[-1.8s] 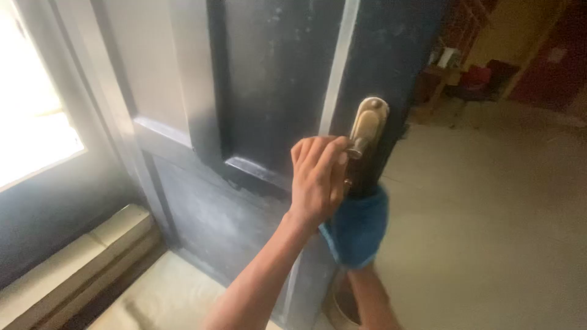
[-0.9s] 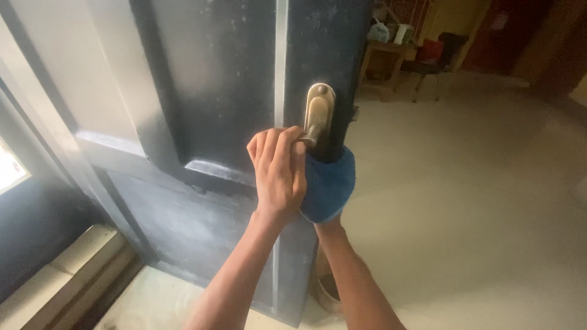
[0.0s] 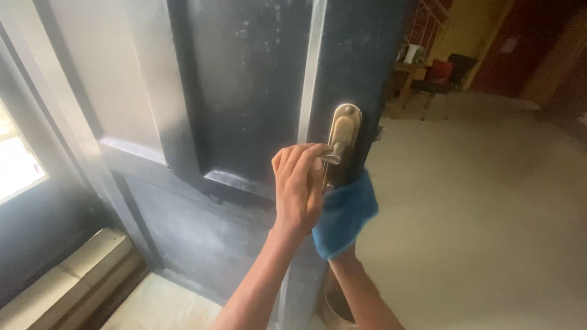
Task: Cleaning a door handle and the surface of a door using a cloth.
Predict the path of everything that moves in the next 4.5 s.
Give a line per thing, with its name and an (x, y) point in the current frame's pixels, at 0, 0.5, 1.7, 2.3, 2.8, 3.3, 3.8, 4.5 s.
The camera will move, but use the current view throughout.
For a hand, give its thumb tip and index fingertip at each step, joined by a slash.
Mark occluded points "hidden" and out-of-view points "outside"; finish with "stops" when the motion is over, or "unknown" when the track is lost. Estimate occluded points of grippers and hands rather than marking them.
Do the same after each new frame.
blue cleaning cloth: (344, 215) (347, 210) (321, 166) (334, 167) (316, 158) (310, 152) (280, 180) (310, 201)
left hand: (316, 159)/(326, 147) (317, 159)/(326, 147) (321, 175)/(305, 142) (304, 158)/(307, 146) (284, 186)/(274, 159) (310, 162)/(302, 148) (278, 150)/(280, 144) (334, 203)/(327, 184)
right hand: (317, 180)/(328, 175) (327, 187)/(344, 171) (342, 175)/(334, 153) (344, 162)/(334, 165) (330, 165)/(326, 133) (395, 114)/(375, 115) (340, 57)/(379, 30) (337, 65)/(355, 75)

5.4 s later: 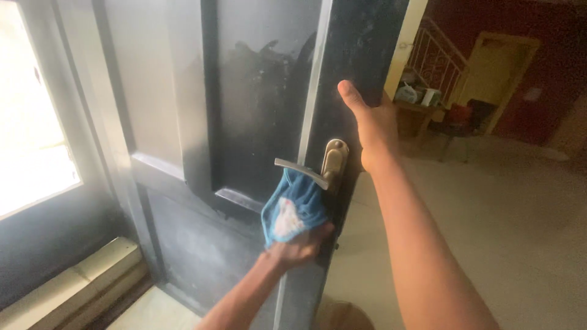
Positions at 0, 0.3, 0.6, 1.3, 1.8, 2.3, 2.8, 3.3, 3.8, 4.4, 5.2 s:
blue cleaning cloth: (292, 209) (295, 230) (305, 200) (304, 214) (301, 204) (284, 223) (287, 218) (296, 183) (301, 183) (284, 172) (300, 176)
left hand: (322, 236)/(321, 228) (338, 239)/(327, 218) (357, 193)/(340, 174) (345, 210)/(341, 193) (336, 206)/(314, 181) (310, 253)/(304, 215) (338, 235)/(313, 197) (253, 146)/(290, 146) (244, 141)/(285, 144) (226, 144)/(258, 141) (277, 134)/(284, 140)
right hand: (341, 90)/(357, 83) (343, 90)/(359, 85) (333, 101)/(359, 98) (338, 97)/(360, 98) (334, 96)/(359, 99) (335, 94)/(359, 100) (336, 98)/(363, 96) (336, 97)/(365, 96) (334, 97)/(362, 98) stops

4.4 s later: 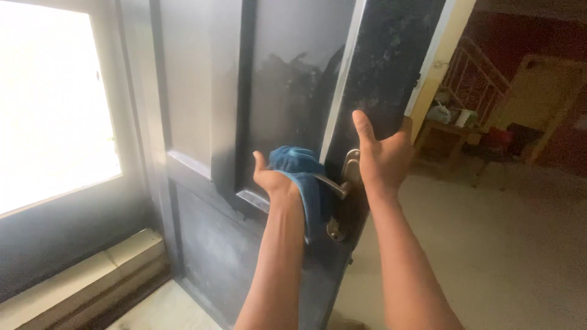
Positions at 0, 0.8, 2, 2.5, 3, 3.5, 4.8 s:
blue cleaning cloth: (305, 182) (319, 187) (321, 183) (323, 202) (312, 186) (324, 200) (311, 184)
left hand: (253, 151)/(282, 150) (300, 145)/(307, 151) (304, 149)/(311, 154) (309, 152)/(314, 154) (296, 150)/(300, 155) (311, 157)/(314, 158) (292, 153)/(297, 153)
right hand: (356, 115)/(387, 113) (353, 116)/(384, 114) (350, 113)/(371, 121) (350, 116)/(378, 115) (349, 118)/(378, 116) (350, 119)/(375, 119) (349, 121)/(375, 124)

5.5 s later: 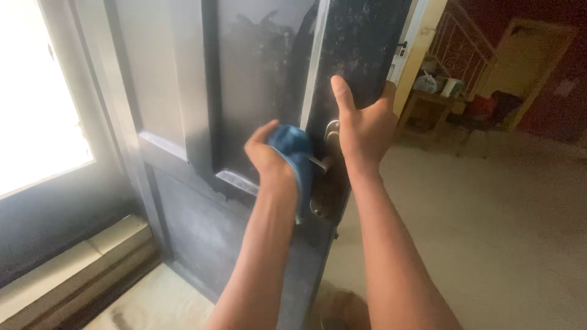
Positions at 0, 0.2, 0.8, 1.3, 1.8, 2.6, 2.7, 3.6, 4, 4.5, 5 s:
blue cleaning cloth: (293, 158) (307, 175) (299, 163) (301, 172) (303, 157) (307, 170) (307, 169) (288, 161) (284, 160) (278, 166) (288, 157)
left hand: (271, 119)/(277, 123) (293, 124)/(299, 127) (276, 123)/(283, 122) (283, 121)/(293, 122) (273, 119)/(287, 124) (282, 121)/(292, 129) (280, 117)/(286, 128) (260, 108)/(267, 111) (326, 167)/(318, 166) (324, 135)/(301, 153) (339, 182)/(320, 179)

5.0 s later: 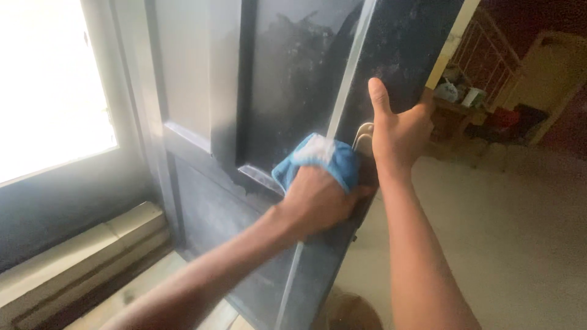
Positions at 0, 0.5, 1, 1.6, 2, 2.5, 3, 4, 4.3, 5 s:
blue cleaning cloth: (318, 162) (321, 164) (322, 169) (326, 177) (327, 184) (326, 183) (310, 179) (303, 179) (305, 173) (328, 183)
left hand: (370, 192)/(348, 188) (340, 206)/(329, 203) (310, 191)/(303, 195) (334, 176)/(337, 174) (333, 176)/(334, 176) (333, 172)/(334, 177) (323, 167)/(322, 165) (317, 165)/(318, 160) (325, 174)/(332, 163) (329, 173)/(331, 181)
right hand: (372, 85)/(405, 91) (374, 87)/(405, 87) (373, 87)/(408, 84) (376, 86)/(411, 84) (375, 88)/(411, 84) (375, 88)/(413, 84) (378, 87)/(406, 88) (380, 88)/(411, 88) (381, 91)/(413, 88) (382, 87)/(416, 85)

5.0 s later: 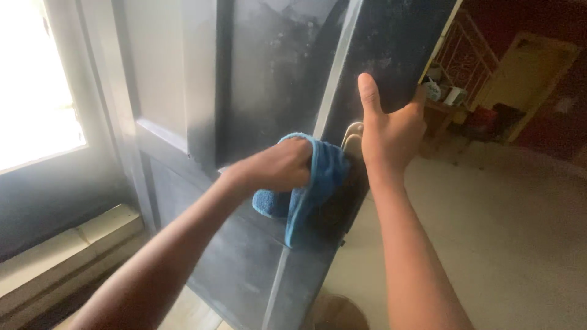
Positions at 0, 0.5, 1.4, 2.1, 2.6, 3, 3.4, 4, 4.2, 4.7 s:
blue cleaning cloth: (310, 182) (302, 195) (315, 179) (316, 182) (315, 182) (320, 179) (323, 174) (314, 186) (310, 196) (321, 148)
left hand: (311, 171)/(313, 180) (335, 151)/(318, 162) (319, 140)/(313, 145) (322, 141)/(310, 154) (321, 147)/(306, 157) (321, 136)/(313, 142) (323, 140)/(313, 146) (321, 146)/(310, 157) (318, 151)/(310, 161) (361, 150)/(349, 134)
right hand: (363, 78)/(399, 75) (358, 80)/(398, 75) (357, 78)/(393, 75) (358, 79)/(394, 78) (358, 79)/(391, 82) (363, 76)/(398, 76) (363, 81)/(391, 82) (374, 78)/(393, 81) (377, 67)/(387, 76) (398, 47)/(397, 55)

